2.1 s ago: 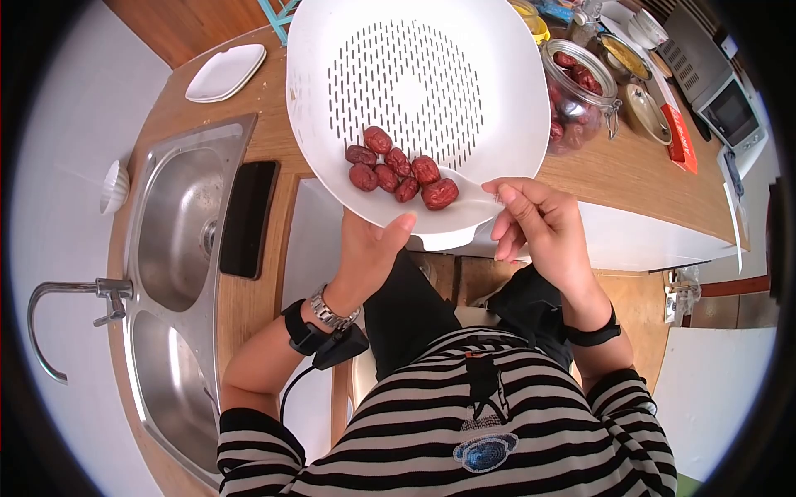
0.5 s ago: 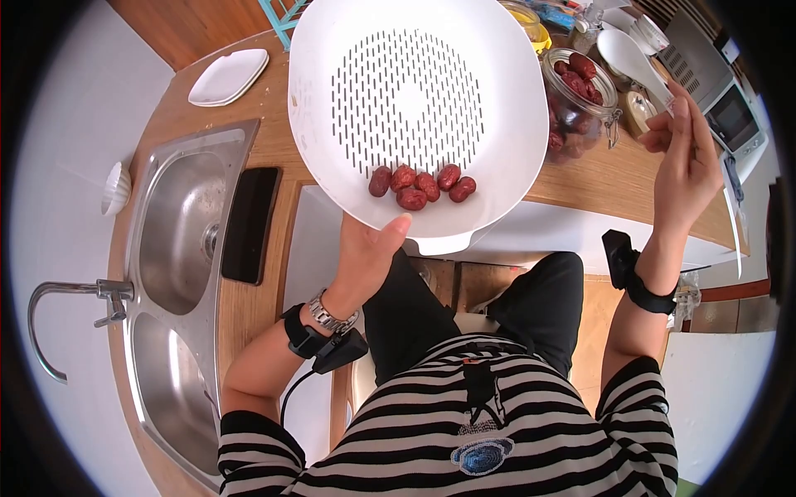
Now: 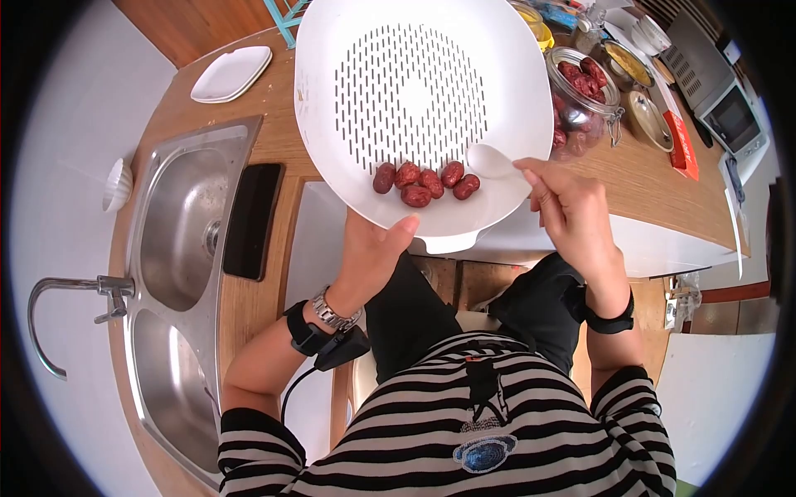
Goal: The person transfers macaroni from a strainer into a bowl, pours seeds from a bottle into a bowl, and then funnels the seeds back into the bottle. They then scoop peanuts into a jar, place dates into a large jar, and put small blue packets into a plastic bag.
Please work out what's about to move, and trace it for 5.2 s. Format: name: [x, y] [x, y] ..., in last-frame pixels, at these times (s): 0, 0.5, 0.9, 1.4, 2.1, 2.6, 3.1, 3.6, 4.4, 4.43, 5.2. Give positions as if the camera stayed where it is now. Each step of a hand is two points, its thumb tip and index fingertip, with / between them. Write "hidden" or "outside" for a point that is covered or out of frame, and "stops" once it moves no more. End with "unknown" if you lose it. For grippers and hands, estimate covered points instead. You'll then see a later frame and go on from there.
white ceramic spoon: [501, 164] [475, 197] [478, 189] [585, 86] [627, 76] [524, 149] [461, 199] [517, 147] [638, 86] [638, 85] [643, 77]
bunch of red dates: [424, 183] [415, 188] [433, 185] [558, 61] [586, 76] stops
right hand: [533, 177]/[526, 167] [528, 185]/[503, 191] [542, 174]/[513, 178] [655, 105]/[630, 92] [667, 94]/[656, 78] [567, 167]/[557, 152] [516, 195]/[493, 198] [602, 146]/[572, 140] [672, 109]/[662, 92] [669, 111]/[660, 92] [657, 128]/[657, 97]

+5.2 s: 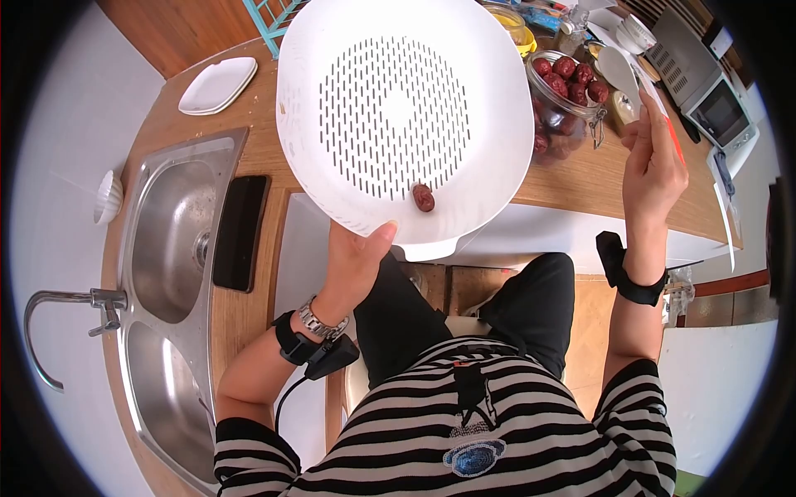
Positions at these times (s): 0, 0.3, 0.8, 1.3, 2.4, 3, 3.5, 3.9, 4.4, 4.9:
white plastic colander: hidden [402, 114] [403, 117] [400, 112] [403, 114] [390, 123] [387, 115] stops
white ceramic spoon: [623, 77] [619, 89] [555, 107] [424, 206] [407, 201] [511, 96] [601, 50] [576, 46] [582, 33] [592, 38]
right hand: [638, 127]/[638, 96] [637, 136]/[637, 109] [623, 163]/[611, 142] [487, 198]/[465, 200] [463, 210]/[445, 211] [594, 103]/[562, 98] [659, 65]/[639, 56] [629, 46]/[609, 41] [627, 56]/[609, 41] [637, 64]/[619, 46]

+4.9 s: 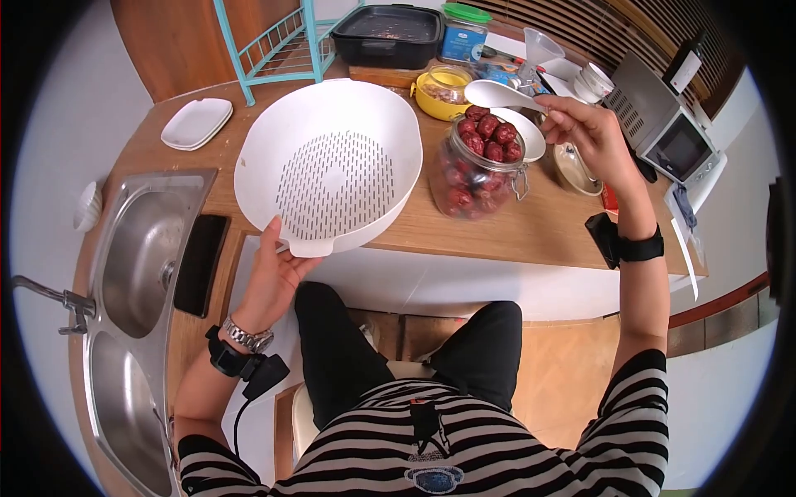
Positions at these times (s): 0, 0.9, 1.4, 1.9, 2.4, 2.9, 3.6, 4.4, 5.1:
white plastic colander: [328, 168] [306, 158] [278, 143] [283, 138] stops
white ceramic spoon: [502, 96] [511, 151] [521, 153] [520, 146] stops
large glass jar with wire clasp: [476, 168] [476, 168] [476, 168] [476, 168] [477, 172] [487, 192] [418, 131] [274, 109] [264, 118]
bunch of red dates: [489, 137] [489, 137] [489, 137] [489, 137] [485, 141] [494, 169] [421, 110] [297, 95] [310, 104]
left hand: [271, 218]/[305, 219] [269, 208]/[299, 214] [254, 186]/[282, 200] [382, 171]/[378, 171] [443, 130]/[446, 136] [480, 227]/[452, 165] [427, 163]/[405, 116] [266, 96]/[301, 103] [238, 104]/[290, 105]
right hand: [558, 113]/[542, 98] [546, 152]/[535, 150] [532, 164]/[537, 150] [527, 175]/[524, 164] [521, 186]/[519, 155] [538, 183]/[525, 159] [493, 68]/[454, 69] [286, 38]/[280, 78] [254, 67]/[281, 91]

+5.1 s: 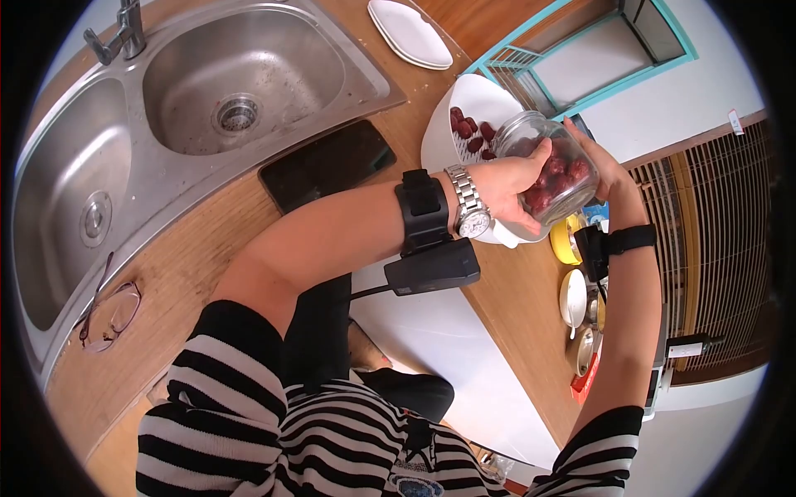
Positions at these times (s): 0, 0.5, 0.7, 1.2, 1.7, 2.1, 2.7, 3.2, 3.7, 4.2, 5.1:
large glass jar with wire clasp: [546, 168] [552, 164] [552, 164] [559, 158] [564, 170] [562, 172] [570, 191] [564, 317] [537, 313] [540, 272] [546, 191]
bunch of red dates: [545, 176] [480, 141] [477, 141] [480, 155] stops
left hand: [554, 141]/[549, 171] [543, 137]/[558, 174] [540, 138]/[558, 172] [541, 137]/[562, 169] [543, 146]/[562, 183] [548, 147]/[557, 185] [570, 174]/[566, 204] [557, 349]/[548, 284] [539, 342]/[544, 290] [525, 301]/[529, 257] [515, 269]/[511, 232]
right hand: [565, 119]/[541, 142] [551, 106]/[545, 135] [545, 103]/[541, 136] [547, 97]/[552, 130] [546, 114]/[565, 145] [555, 115]/[561, 139] [597, 147]/[581, 165] [599, 351]/[600, 321] [537, 353]/[581, 330] [540, 308]/[586, 299] [537, 208]/[581, 217]

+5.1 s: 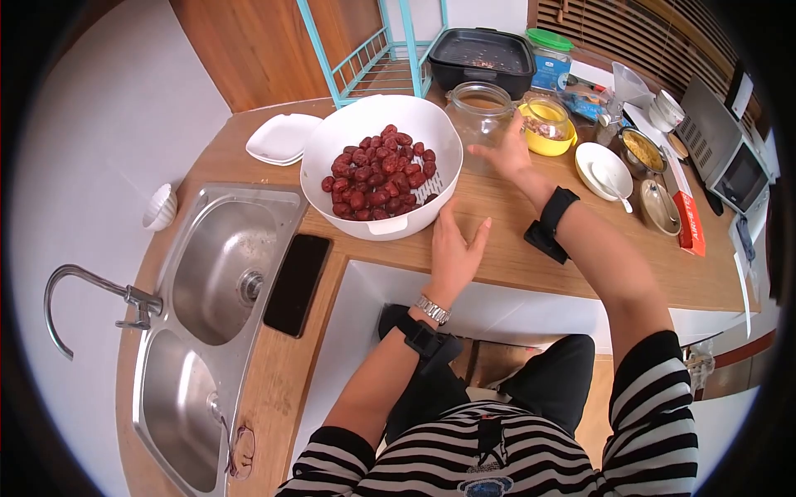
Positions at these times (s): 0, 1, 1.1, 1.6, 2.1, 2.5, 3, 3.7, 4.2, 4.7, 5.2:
large glass jar with wire clasp: [480, 121] [456, 117] [451, 125] stops
left hand: [487, 224]/[454, 200] [485, 219]/[456, 200] [485, 221]/[457, 203] [485, 214]/[464, 207] [462, 208]/[461, 203] [446, 206]/[450, 203] [450, 207]/[456, 205] [512, 233]/[487, 202] stops
right hand: [471, 150]/[519, 109] [472, 136]/[500, 101] [487, 149]/[502, 120] [568, 250]/[570, 236] [577, 243]/[578, 238] [580, 239]/[580, 237] [578, 241]/[578, 237] [638, 95]/[641, 102] [608, 110]/[610, 107] [607, 113]/[607, 108] [612, 96]/[611, 91]

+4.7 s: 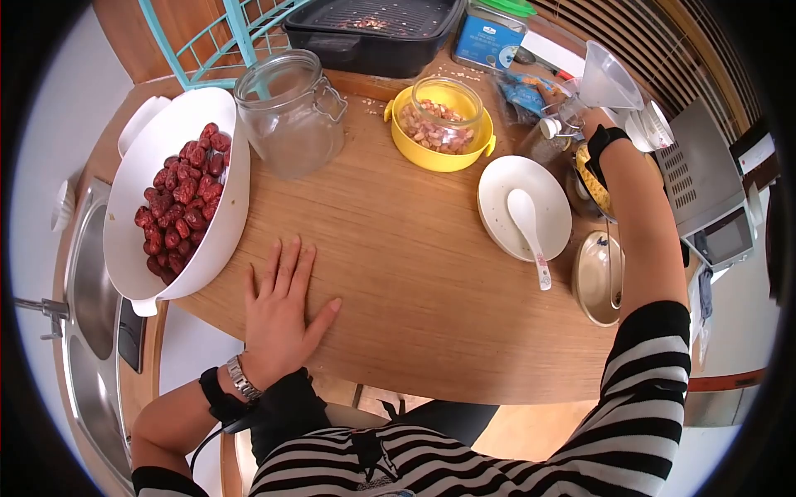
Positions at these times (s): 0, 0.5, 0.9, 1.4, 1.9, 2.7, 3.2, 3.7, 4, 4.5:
clear plastic bag of blue packets: [532, 96] [545, 82] [640, 71] [750, 230] [417, 334] [357, 318] [366, 337] [407, 323] [412, 320] [420, 325]
right hand: [564, 113]/[567, 105] [578, 92]/[579, 84] [658, 92]/[661, 75] [767, 235]/[765, 234] [494, 296]/[480, 289] [466, 337]/[434, 337] [479, 342]/[463, 349] [513, 326]/[497, 308] [517, 324]/[502, 311] [528, 330]/[514, 318]

